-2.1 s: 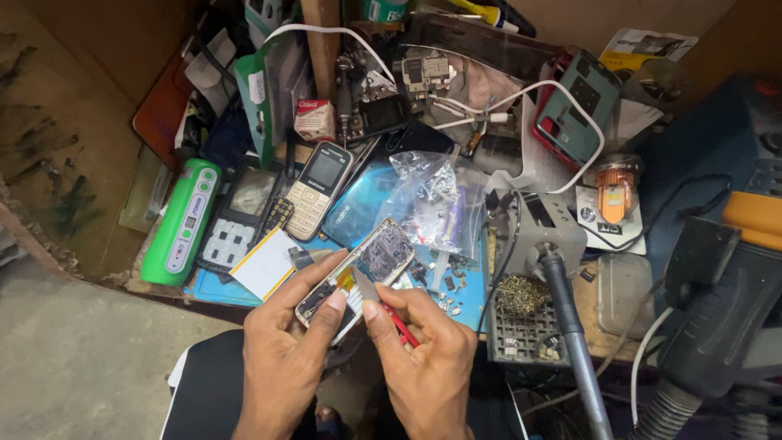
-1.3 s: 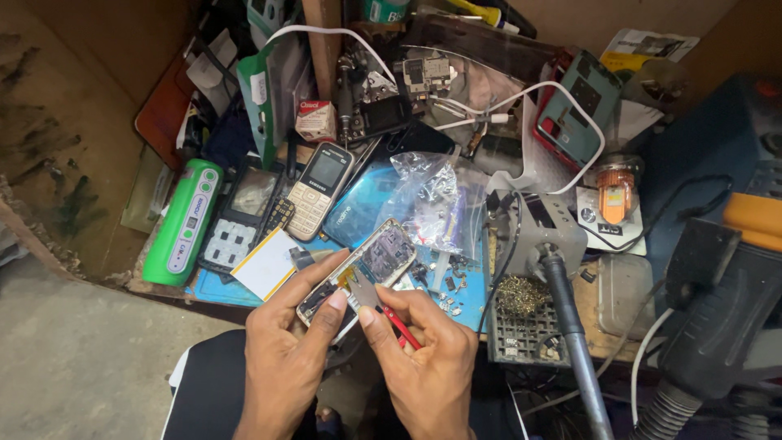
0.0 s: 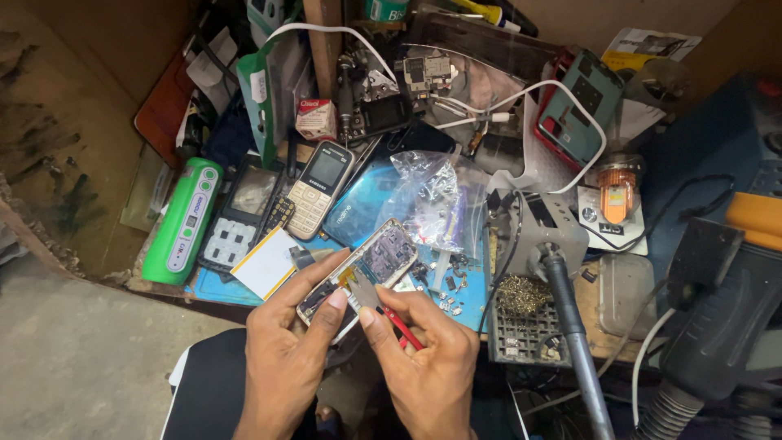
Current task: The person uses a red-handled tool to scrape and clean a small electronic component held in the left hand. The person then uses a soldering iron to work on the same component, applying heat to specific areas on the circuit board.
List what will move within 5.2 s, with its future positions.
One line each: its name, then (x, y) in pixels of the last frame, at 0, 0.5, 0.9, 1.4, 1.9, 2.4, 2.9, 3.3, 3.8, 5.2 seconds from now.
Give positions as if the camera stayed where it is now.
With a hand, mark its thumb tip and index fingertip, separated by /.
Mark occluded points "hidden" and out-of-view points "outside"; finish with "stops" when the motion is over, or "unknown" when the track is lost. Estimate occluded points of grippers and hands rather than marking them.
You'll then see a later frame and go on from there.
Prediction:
opened white phone with exposed circuit board: (358, 279) (359, 280) (359, 281) (359, 280) (359, 280) (330, 270) (333, 264) (331, 262) (335, 268) (347, 280)
red-handled snips: (390, 314) (388, 316) (387, 315) (387, 315) (387, 315) (400, 336) (385, 346) (375, 355) (405, 343) (401, 309)
left hand: (346, 295)/(346, 256) (344, 296)/(347, 257) (344, 295)/(347, 256) (344, 296)/(347, 257) (345, 297)/(345, 258) (313, 284)/(314, 253) (321, 288)/(335, 274) (339, 294)/(330, 279) (334, 290)/(334, 296) (324, 289)/(329, 259)
right hand: (368, 313)/(379, 292) (366, 313)/(377, 291) (367, 308)/(378, 291) (365, 309)/(379, 291) (368, 310)/(379, 294) (432, 306)/(376, 291) (411, 310)/(365, 294) (399, 320)/(350, 307) (430, 311)/(380, 297) (375, 310)/(397, 271)

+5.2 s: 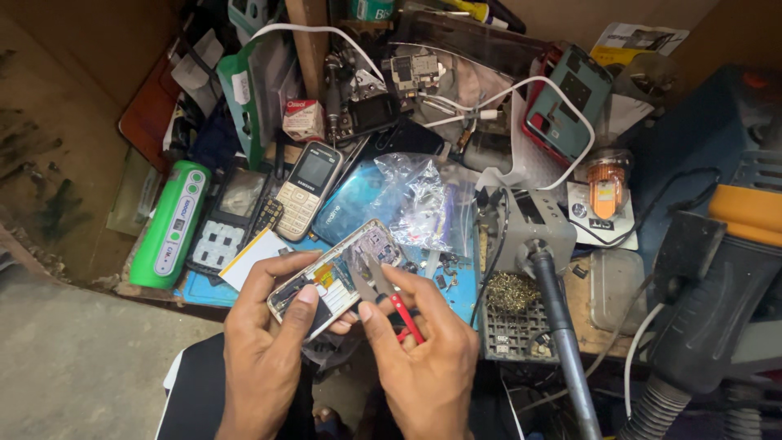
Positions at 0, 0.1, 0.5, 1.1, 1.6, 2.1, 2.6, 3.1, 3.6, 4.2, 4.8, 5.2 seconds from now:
opened white phone with exposed circuit board: (336, 279) (336, 279) (334, 276) (282, 256) (331, 275) (340, 279) (343, 281) (225, 248) (213, 250) (193, 258) (191, 260) (230, 271)
red-handled snips: (391, 307) (392, 310) (382, 315) (403, 310) (378, 321) (374, 313) (375, 313) (400, 305) (365, 270) (330, 239) (316, 254) (314, 253)
left hand: (312, 288)/(318, 259) (311, 286)/(318, 261) (311, 284)/(317, 259) (252, 270)/(253, 242) (311, 288)/(310, 255) (319, 291)/(318, 260) (322, 295)/(323, 264) (197, 271)/(189, 243) (182, 274)/(175, 246) (150, 287)/(145, 264) (142, 292)/(143, 267) (180, 285)/(182, 266)
right hand: (365, 308)/(386, 268) (370, 315)/(391, 270) (363, 323)/(380, 274) (390, 320)/(419, 269) (358, 325)/(376, 280) (358, 315)/(369, 281) (360, 311)/(368, 279) (379, 312)/(406, 260) (367, 288)/(374, 235) (325, 253)/(338, 241) (314, 277)/(322, 248) (339, 311)/(339, 294)

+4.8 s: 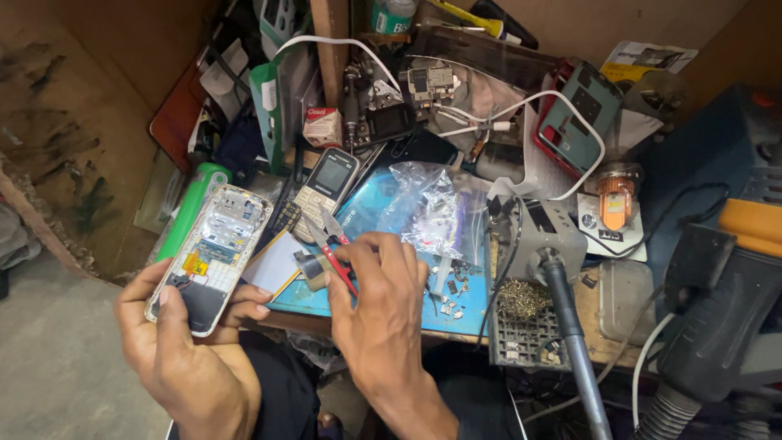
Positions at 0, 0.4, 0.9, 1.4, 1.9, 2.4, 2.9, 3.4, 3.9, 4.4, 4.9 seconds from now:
opened white phone with exposed circuit board: (211, 259) (248, 271) (331, 310) (266, 278) (276, 275) (248, 273) (249, 271) (244, 271) (241, 271) (241, 269) (247, 268)
left hand: (165, 288)/(166, 264) (201, 283)/(203, 264) (291, 309)/(298, 295) (226, 300)/(226, 279) (238, 289)/(236, 269) (203, 291)/(206, 273) (206, 290)/(211, 271) (201, 293)/(206, 272) (194, 293)/(201, 272) (196, 291)/(202, 272) (201, 288)/(208, 270)
right hand: (329, 280)/(337, 251) (353, 314)/(354, 297) (385, 321)/(392, 314) (395, 308)/(397, 301) (388, 298)/(388, 287) (363, 271)/(356, 246) (378, 276)/(394, 229) (376, 275)/(393, 231) (347, 261)/(344, 232) (335, 272)/(335, 244) (338, 270)/(340, 241)

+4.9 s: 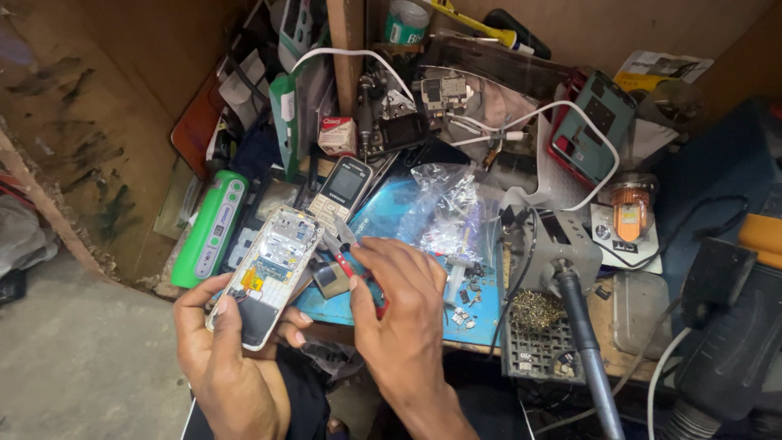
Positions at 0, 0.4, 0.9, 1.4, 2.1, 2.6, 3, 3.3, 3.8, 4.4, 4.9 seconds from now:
opened white phone with exposed circuit board: (266, 276) (304, 278) (352, 287) (375, 303) (376, 304) (358, 300) (366, 304) stops
gray soldering iron: (588, 346) (588, 346) (588, 346) (587, 353) (580, 393) (475, 377) (445, 388) (447, 381) (446, 378) (440, 387) (433, 391)
left hand: (222, 296)/(228, 278) (260, 291)/(266, 271) (317, 295)/(322, 272) (339, 299)/(350, 284) (356, 307)/(350, 283) (351, 312)/(338, 288) (361, 313)/(353, 286) stops
right hand: (356, 279)/(359, 250) (425, 334)/(409, 312) (523, 399)/(536, 344) (560, 360)/(599, 315) (593, 397)/(574, 409) (452, 353)/(455, 339) (412, 364)/(420, 344) (416, 356)/(423, 344) (413, 353)/(420, 336) (402, 360)/(410, 340) (397, 365)/(404, 345)

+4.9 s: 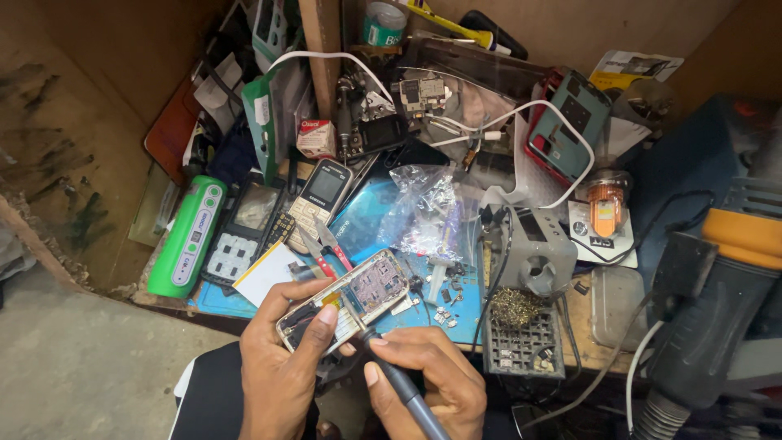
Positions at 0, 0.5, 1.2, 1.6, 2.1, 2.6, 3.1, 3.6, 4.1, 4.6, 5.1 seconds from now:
gray soldering iron: (408, 391) (418, 386) (427, 378) stops
right hand: (373, 366)/(380, 346) (382, 362)/(388, 340) (387, 355)/(395, 341) (388, 351)/(398, 334) stops

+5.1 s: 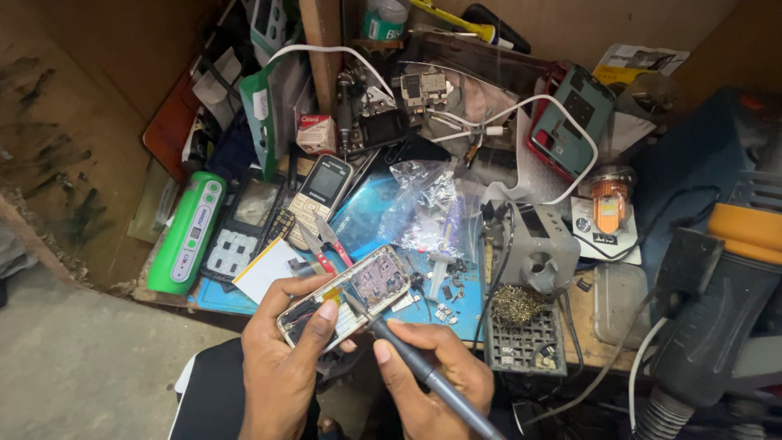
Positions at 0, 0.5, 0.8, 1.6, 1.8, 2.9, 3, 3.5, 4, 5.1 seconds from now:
gray soldering iron: (426, 373) (427, 372) (427, 372) (424, 372) (424, 373) (431, 374) (432, 375) (437, 375) (464, 358) (448, 370)
right hand: (383, 348)/(392, 329) (384, 347)/(395, 327) (386, 347)/(398, 327) (383, 348)/(392, 328) (384, 348)/(393, 329) (385, 348)/(395, 330) (386, 347)/(397, 330) (392, 344)/(401, 329) (398, 320)/(407, 317) (398, 328)/(406, 326)

